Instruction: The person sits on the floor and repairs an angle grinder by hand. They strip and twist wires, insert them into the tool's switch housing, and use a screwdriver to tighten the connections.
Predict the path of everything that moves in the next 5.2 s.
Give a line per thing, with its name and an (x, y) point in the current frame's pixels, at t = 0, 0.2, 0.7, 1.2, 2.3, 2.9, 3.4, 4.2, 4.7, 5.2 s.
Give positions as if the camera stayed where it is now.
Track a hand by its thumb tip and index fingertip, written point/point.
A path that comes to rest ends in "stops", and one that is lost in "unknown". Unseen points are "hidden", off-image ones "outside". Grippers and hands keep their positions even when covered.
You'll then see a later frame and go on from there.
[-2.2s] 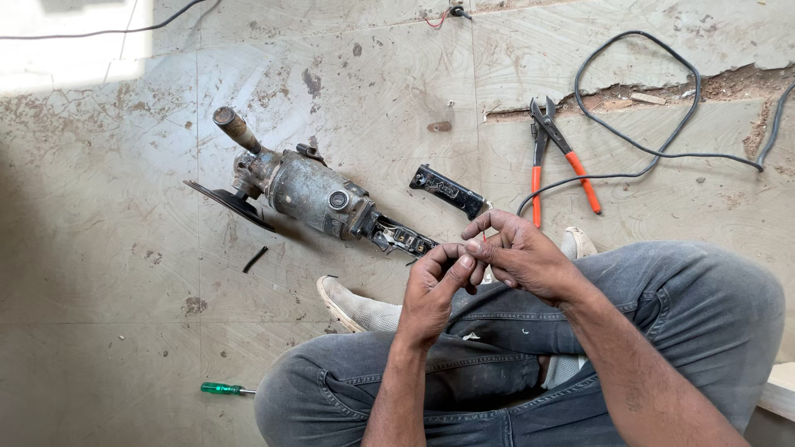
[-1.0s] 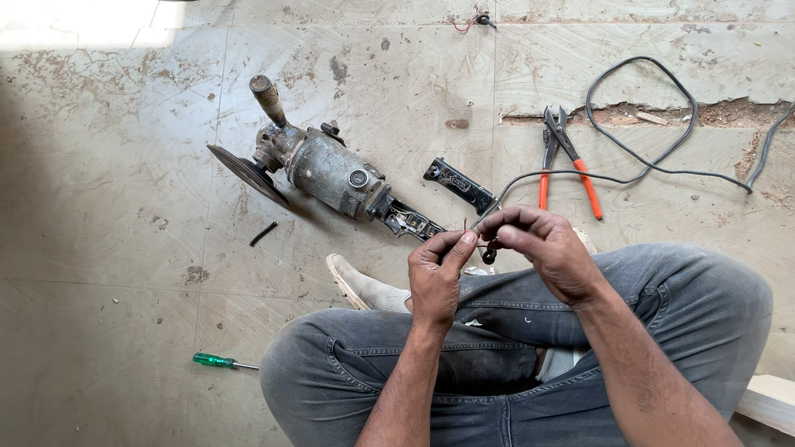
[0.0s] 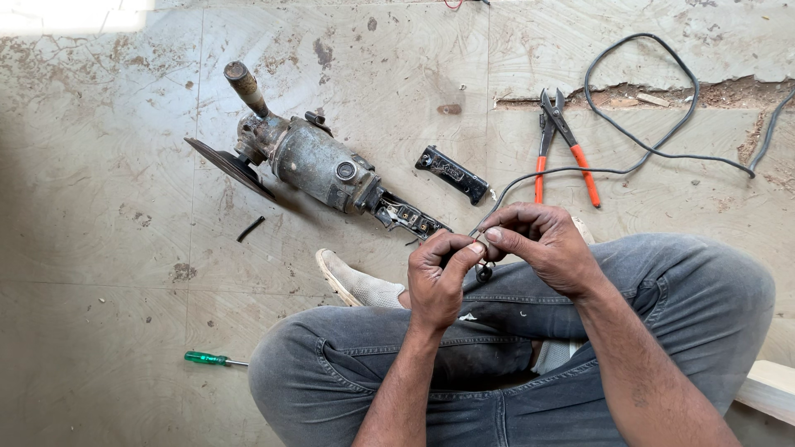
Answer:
left hand: (474, 247)/(481, 251) (474, 247)/(478, 249) (466, 244)/(469, 252) (466, 245)/(468, 258) (458, 242)/(463, 251) (464, 247)/(468, 254) (466, 252)/(472, 259) (461, 245)/(468, 249) (459, 240)/(460, 233) (440, 242)/(448, 245)
right hand: (493, 237)/(485, 231) (490, 239)/(483, 231) (485, 243)/(477, 224) (481, 248)/(472, 220) (477, 250)/(466, 216) (477, 254)/(462, 222) (479, 247)/(468, 230) (481, 237)/(475, 229) (474, 237)/(469, 233) (460, 243)/(455, 237)

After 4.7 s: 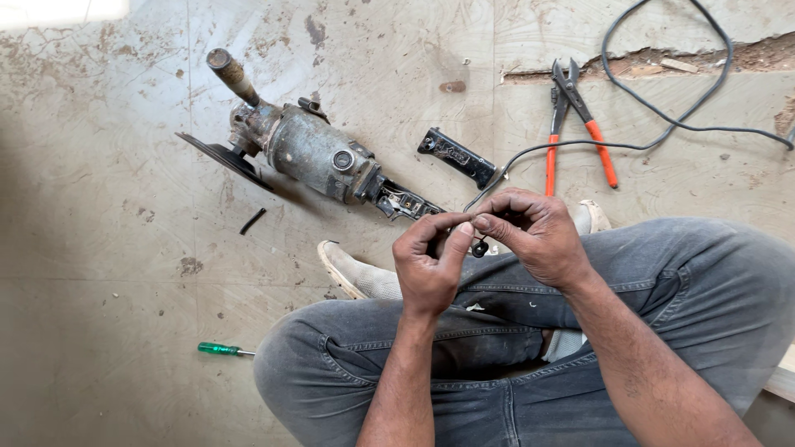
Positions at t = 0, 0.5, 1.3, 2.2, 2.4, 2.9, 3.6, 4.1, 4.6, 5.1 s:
grey power cord: (658, 140) (659, 140) (661, 140) (659, 141) (660, 140) (660, 140) (662, 140) (663, 139) (675, 138) (674, 138)
left hand: (465, 228)/(466, 220) (446, 229)/(455, 231) (444, 216)/(453, 223) (439, 219)/(451, 228) (418, 215)/(431, 212) (426, 223)/(424, 198) (441, 220)/(443, 219) (455, 228)/(449, 221) (447, 228)/(444, 226) (443, 223)/(433, 219)
right hand: (481, 223)/(477, 218) (466, 230)/(462, 223) (460, 231)/(464, 223) (464, 231)/(463, 221) (472, 211)/(468, 211) (485, 202)/(477, 200) (468, 222)/(470, 211) (465, 232)/(463, 221) (456, 232)/(453, 224) (457, 231)/(456, 221)

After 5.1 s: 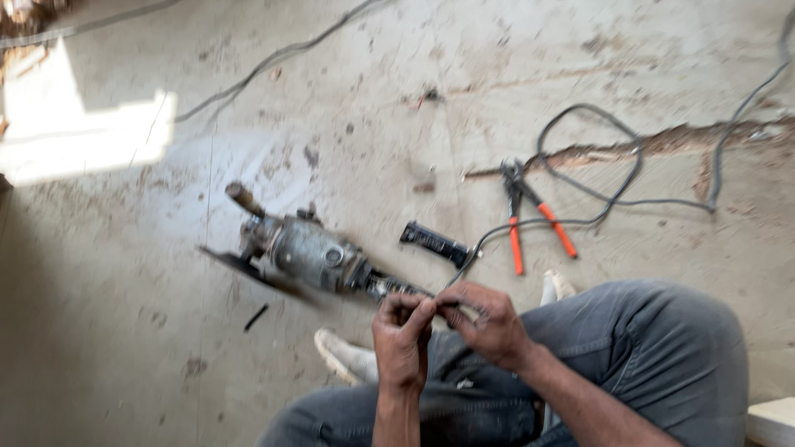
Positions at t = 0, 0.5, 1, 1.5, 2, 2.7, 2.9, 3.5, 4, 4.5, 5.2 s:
grey power cord: (602, 215) (592, 212) (597, 213) (598, 213) (592, 214) (589, 215) (584, 217) (581, 218) (594, 215) (605, 214) (603, 215)
left hand: (426, 304)/(418, 301) (433, 308)/(412, 270) (425, 311)/(421, 293) (428, 314)/(414, 281) (441, 329)/(405, 277) (471, 332)/(461, 292) (470, 332)/(476, 320) (471, 319)/(477, 323) (459, 323)/(462, 332) (449, 318)/(448, 331) (475, 321)/(472, 310)
right hand: (439, 310)/(437, 301) (444, 317)/(444, 307) (445, 311)/(441, 303) (446, 315)/(442, 305) (456, 337)/(450, 320) (496, 336)/(483, 323) (496, 327)/(484, 316) (512, 323)/(485, 309) (477, 335)/(470, 316) (468, 336)/(459, 315) (484, 310)/(487, 318)

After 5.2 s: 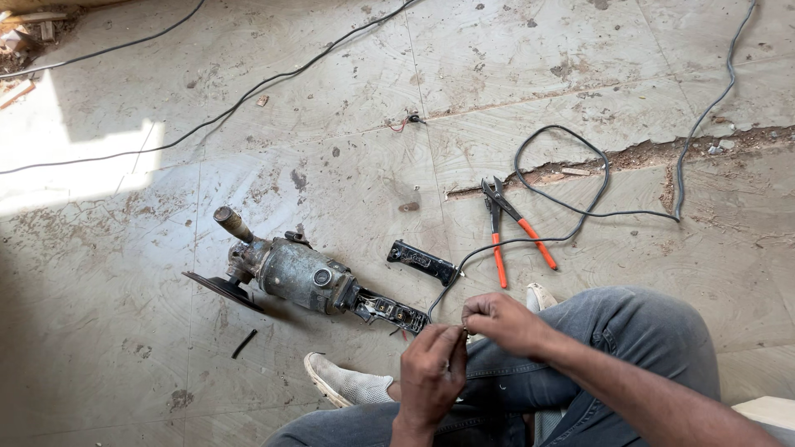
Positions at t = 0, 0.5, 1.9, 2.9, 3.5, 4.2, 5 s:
left hand: (463, 335)/(460, 325) (436, 329)/(443, 335) (446, 329)/(451, 332) (427, 320)/(432, 312) (433, 319)/(432, 311) (449, 320)/(444, 313) (444, 323)/(443, 316)
right hand: (473, 325)/(476, 333) (457, 341)/(456, 332) (449, 335)/(452, 326) (439, 318)/(440, 309) (439, 317)/(447, 307) (449, 306)/(460, 324) (453, 321)/(457, 319)

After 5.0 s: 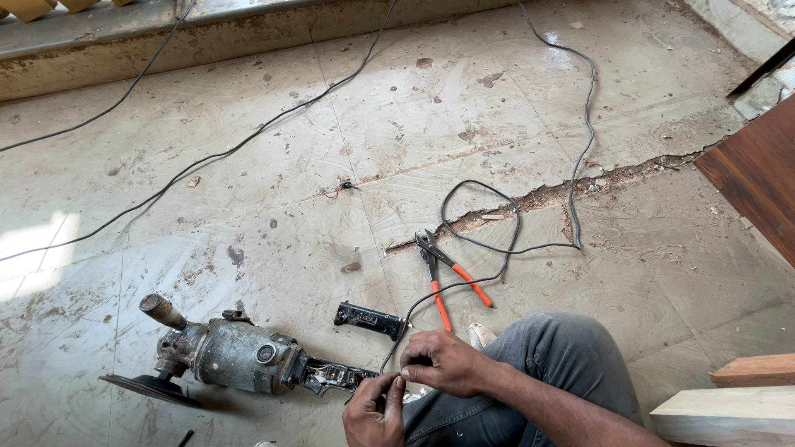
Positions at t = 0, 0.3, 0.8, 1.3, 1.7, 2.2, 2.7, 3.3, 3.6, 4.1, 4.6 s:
left hand: (399, 379)/(397, 372) (406, 381)/(401, 374) (394, 377)/(396, 372) (406, 373)/(405, 364) (402, 368)/(399, 359) (389, 376)/(385, 370) (395, 377)/(392, 365) (403, 385)/(399, 376) (399, 380)/(395, 374) (417, 373)/(408, 359) (345, 405)/(346, 390)
right hand: (407, 375)/(411, 372) (413, 371)/(419, 375) (397, 376)/(401, 365) (414, 353)/(416, 364) (407, 360)/(400, 358) (397, 376)/(392, 369) (402, 362)/(398, 362) (403, 371)/(400, 371) (400, 364)/(401, 366) (402, 346)/(403, 353) (442, 299)/(437, 291)

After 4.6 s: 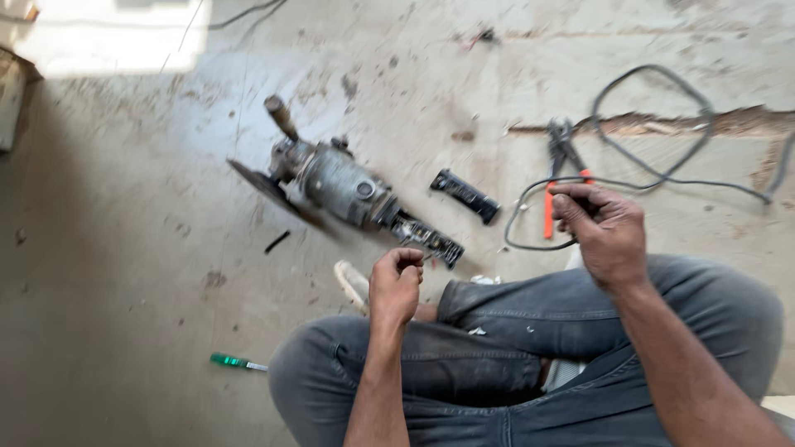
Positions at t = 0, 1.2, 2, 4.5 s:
grey power cord: (651, 185) (637, 182) (635, 180) (640, 186)
left hand: (415, 266)/(419, 253) (446, 256)/(448, 255) (407, 244)/(403, 243) unknown
right hand: (556, 204)/(553, 194) (459, 258)/(457, 246) (429, 241)/(432, 240) (401, 242)/(402, 234)

